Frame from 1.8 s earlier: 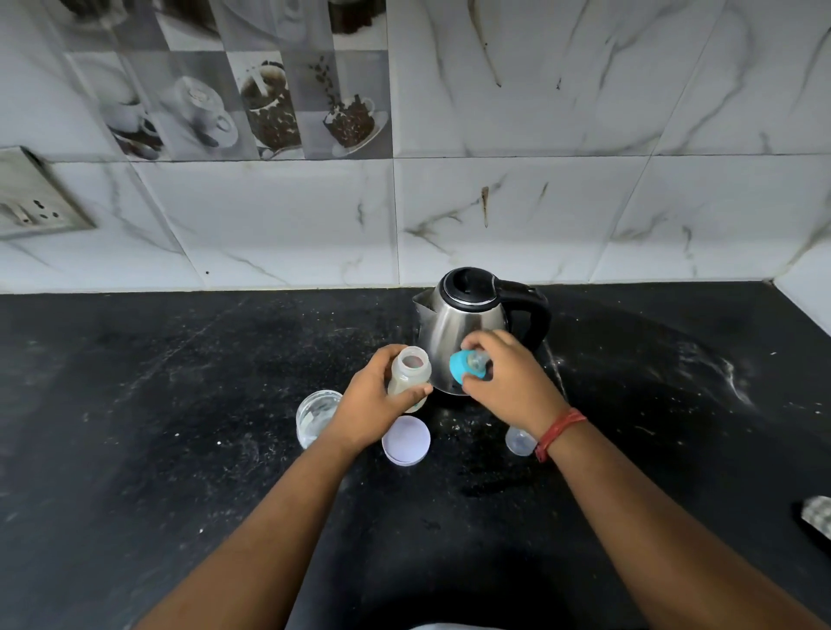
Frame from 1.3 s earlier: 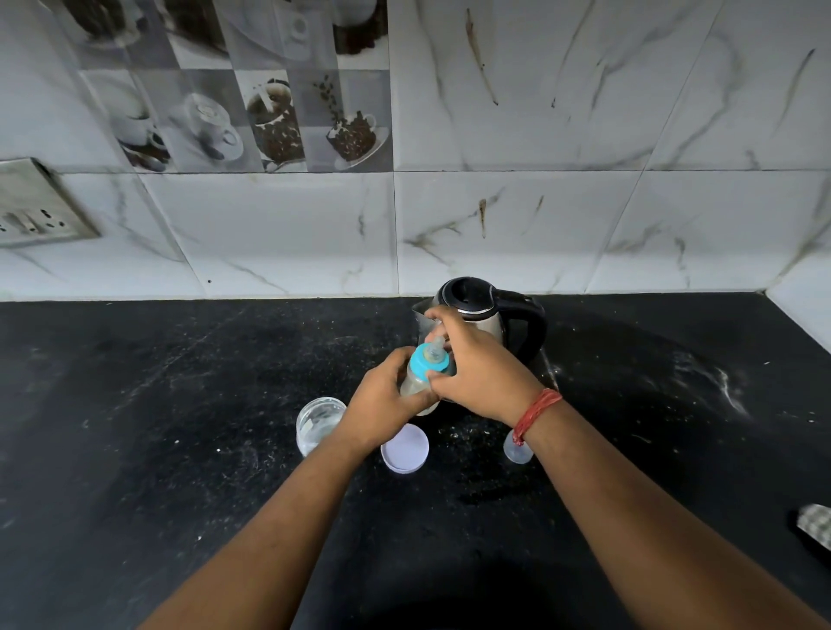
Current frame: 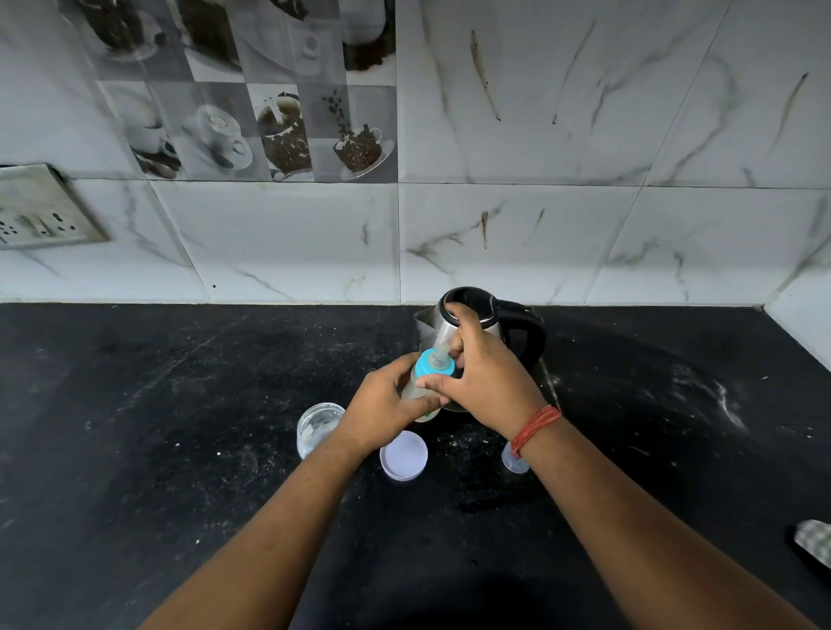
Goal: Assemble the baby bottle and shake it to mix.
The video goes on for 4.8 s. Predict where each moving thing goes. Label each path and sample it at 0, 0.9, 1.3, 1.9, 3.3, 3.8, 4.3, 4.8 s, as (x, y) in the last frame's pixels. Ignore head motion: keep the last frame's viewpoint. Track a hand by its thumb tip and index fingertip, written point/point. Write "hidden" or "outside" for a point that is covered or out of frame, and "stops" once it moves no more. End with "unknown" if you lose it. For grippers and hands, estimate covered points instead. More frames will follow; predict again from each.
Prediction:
clear baby bottle: (423, 394) (433, 389) (434, 383) (435, 383) (450, 357) (456, 379) (442, 354) (420, 396)
blue bottle ring with nipple: (435, 364) (444, 358) (443, 351) (443, 349) (456, 307) (464, 321) (451, 310) (424, 370)
left hand: (446, 399)/(438, 356) (453, 393)/(447, 350) (454, 388)/(445, 345) (453, 383)/(447, 340) (467, 356)/(471, 319) (481, 388)/(499, 355) (457, 336)/(460, 326) (443, 400)/(420, 374)
right hand: (420, 380)/(447, 302) (428, 376)/(449, 317) (434, 372)/(451, 308) (426, 366)/(447, 310) (419, 325)/(421, 318) (439, 351)/(416, 344) (419, 325)/(426, 323) (475, 348)/(472, 351)

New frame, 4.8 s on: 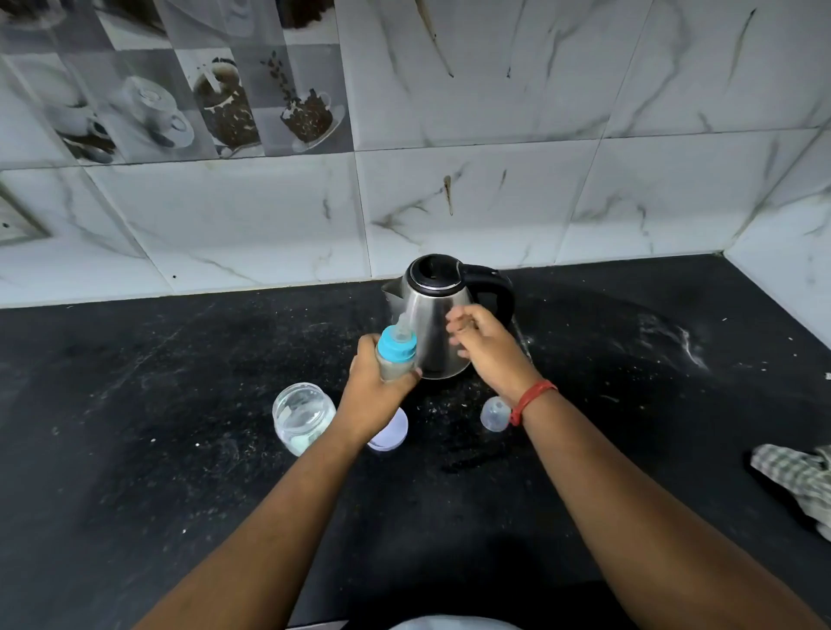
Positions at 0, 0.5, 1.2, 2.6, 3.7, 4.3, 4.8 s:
clear baby bottle: (395, 368) (411, 406) (409, 390) (430, 337) (489, 249) (483, 256) (483, 239)
blue bottle ring with nipple: (397, 342) (418, 386) (416, 369) (443, 294) (541, 222) (535, 224) (537, 208)
clear dome bottle cap: (496, 414) (496, 418) (432, 343) (449, 270) (582, 217) (582, 217) (585, 201)
left hand: (418, 370)/(393, 346) (433, 414)/(415, 388) (433, 395)/(418, 368) (419, 302)/(428, 302) (352, 287)/(314, 231) (368, 261)/(329, 200) (363, 250)/(324, 187)
right hand: (445, 315)/(443, 319) (496, 422)/(491, 398) (429, 355)/(423, 325) (421, 326)/(455, 244) (501, 238)/(562, 193) (488, 241)/(547, 184) (484, 232)/(544, 175)

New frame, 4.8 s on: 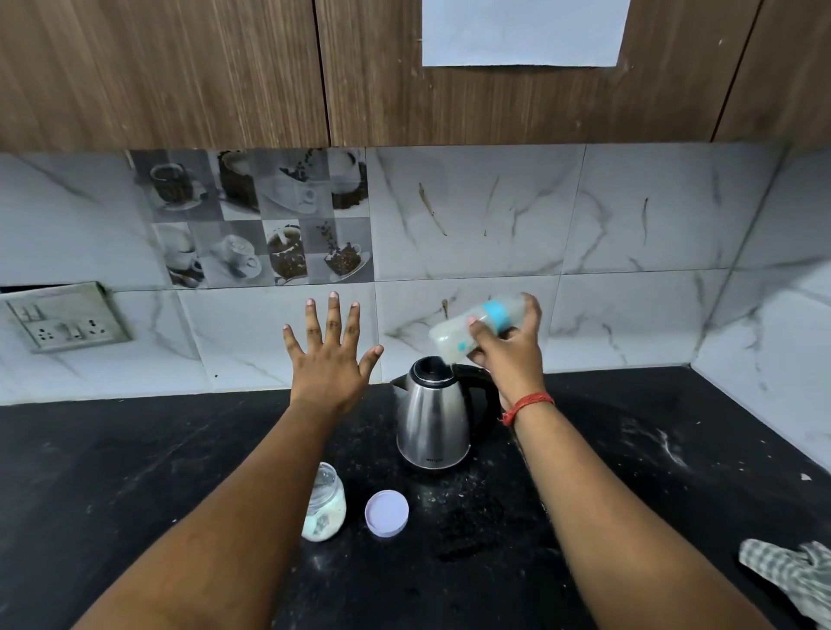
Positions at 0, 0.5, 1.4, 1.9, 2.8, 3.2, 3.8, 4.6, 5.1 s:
clear baby bottle: (461, 336) (462, 328) (469, 311) (445, 339) (457, 329) (453, 339) (452, 345) (451, 339) (454, 325)
blue bottle ring with nipple: (496, 316) (496, 306) (504, 294) (462, 305) (480, 297) (470, 301) (465, 306) (464, 302) (475, 292)
clear dome bottle cap: (513, 308) (513, 299) (521, 286) (470, 290) (490, 283) (478, 285) (470, 289) (471, 283) (485, 275)
left hand: (376, 343)/(352, 301) (376, 344)/(352, 304) (382, 328)/(358, 290) (384, 321)/(362, 283) (393, 318)/(368, 278) (391, 320)/(367, 280) stops
right hand: (460, 331)/(500, 295) (465, 323)/(500, 288) (470, 309)/(510, 277) (451, 316)/(479, 276) (469, 311)/(497, 269) (465, 314)/(490, 269) (460, 323)/(477, 272) (457, 320)/(478, 269) (458, 317)/(483, 266)

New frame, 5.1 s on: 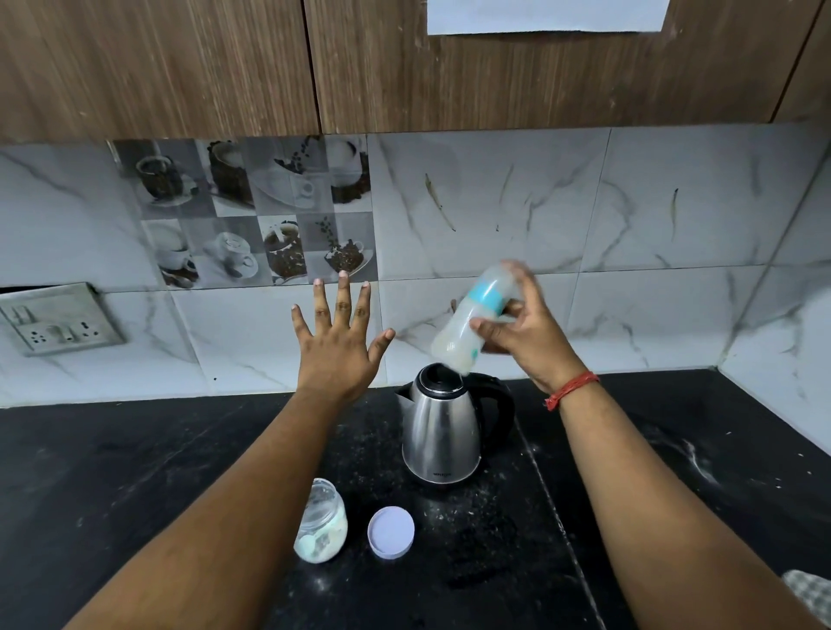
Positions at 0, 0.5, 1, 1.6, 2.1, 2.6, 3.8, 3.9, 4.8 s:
clear baby bottle: (464, 335) (459, 337) (456, 358) (458, 344) (456, 350) (464, 330) (477, 312) (462, 346) (454, 335)
blue bottle ring with nipple: (487, 297) (480, 298) (466, 316) (474, 301) (470, 309) (493, 295) (512, 288) (476, 307) (473, 294)
clear dome bottle cap: (499, 279) (490, 279) (471, 295) (481, 281) (476, 288) (506, 279) (529, 275) (482, 287) (481, 275)
left hand: (387, 326)/(362, 282) (388, 321)/(362, 277) (389, 321)/(364, 276) (387, 321)/(363, 277) (394, 321)/(370, 275) (397, 320)/(371, 273) (400, 317)/(375, 271) stops
right hand: (469, 327)/(496, 268) (467, 328)/(487, 270) (459, 337)/(474, 276) (464, 326)/(483, 265) (458, 334)/(477, 272) (470, 321)/(501, 265) (481, 306)/(521, 261) (467, 318)/(498, 264) (459, 307)/(492, 254)

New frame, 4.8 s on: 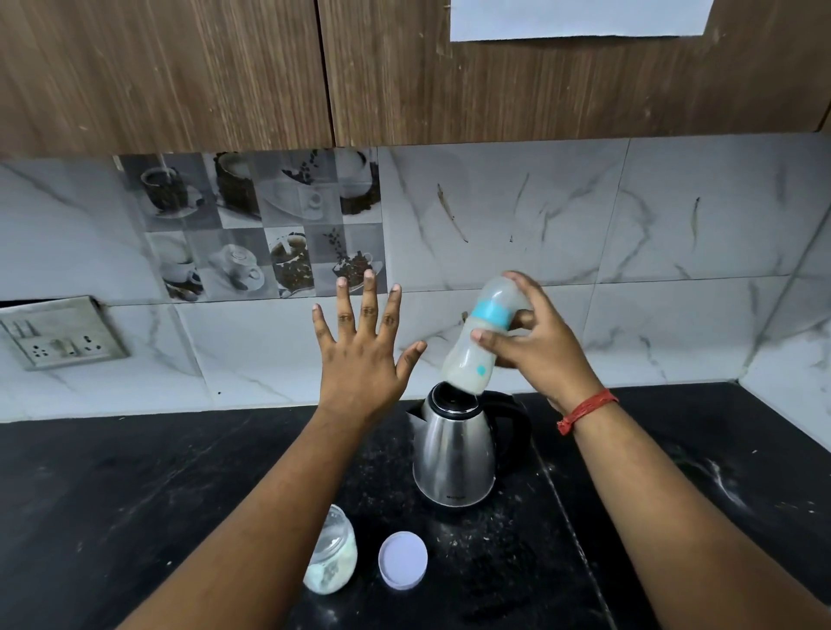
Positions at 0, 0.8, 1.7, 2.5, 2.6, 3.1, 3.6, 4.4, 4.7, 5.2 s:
clear baby bottle: (473, 357) (495, 354) (488, 355) (503, 311) (485, 350) (494, 320) (500, 313) (487, 351) (499, 318) (501, 315)
blue bottle ring with nipple: (492, 313) (512, 310) (505, 313) (544, 284) (501, 305) (528, 288) (541, 284) (504, 309) (535, 286) (541, 288)
clear dome bottle cap: (501, 294) (520, 289) (513, 290) (565, 272) (509, 283) (547, 271) (563, 272) (513, 289) (554, 273) (561, 276)
left hand: (418, 337)/(388, 284) (419, 333)/(390, 282) (424, 332)/(395, 280) (422, 323)/(394, 271) (424, 324)/(396, 273) (423, 321)/(393, 270) (426, 325)/(397, 272) (430, 325)/(404, 272) stops
right hand: (477, 328)/(512, 271) (501, 323)/(535, 264) (489, 328)/(524, 267) (511, 302)/(555, 255) (491, 319)/(521, 261) (504, 301)/(547, 256) (510, 298)/(557, 255) (496, 318)/(527, 265) (508, 303)/(548, 260) (510, 304)/(551, 262)

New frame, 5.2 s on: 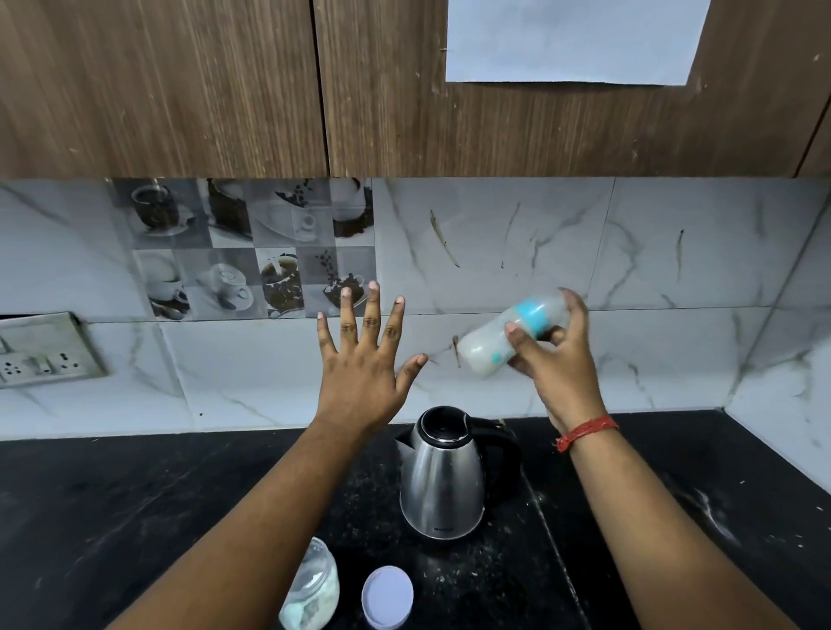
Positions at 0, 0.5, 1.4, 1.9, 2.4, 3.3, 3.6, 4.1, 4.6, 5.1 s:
clear baby bottle: (492, 344) (475, 382) (481, 377) (485, 365) (492, 343) (483, 348) (500, 320) (475, 362) (477, 376) (481, 351)
blue bottle ring with nipple: (532, 318) (491, 339) (496, 334) (506, 325) (527, 313) (512, 313) (545, 301) (500, 322) (492, 332) (508, 317)
clear dome bottle cap: (552, 307) (499, 318) (504, 313) (518, 306) (546, 297) (529, 296) (569, 292) (514, 304) (500, 311) (523, 300)
right hand: (501, 333)/(542, 292) (483, 348)/(509, 297) (489, 342)/(518, 291) (491, 336)/(529, 285) (503, 328)/(548, 284) (494, 327)/(535, 281) (509, 316)/(555, 277) (488, 332)/(524, 282) (484, 341)/(512, 287) (490, 332)/(525, 283)

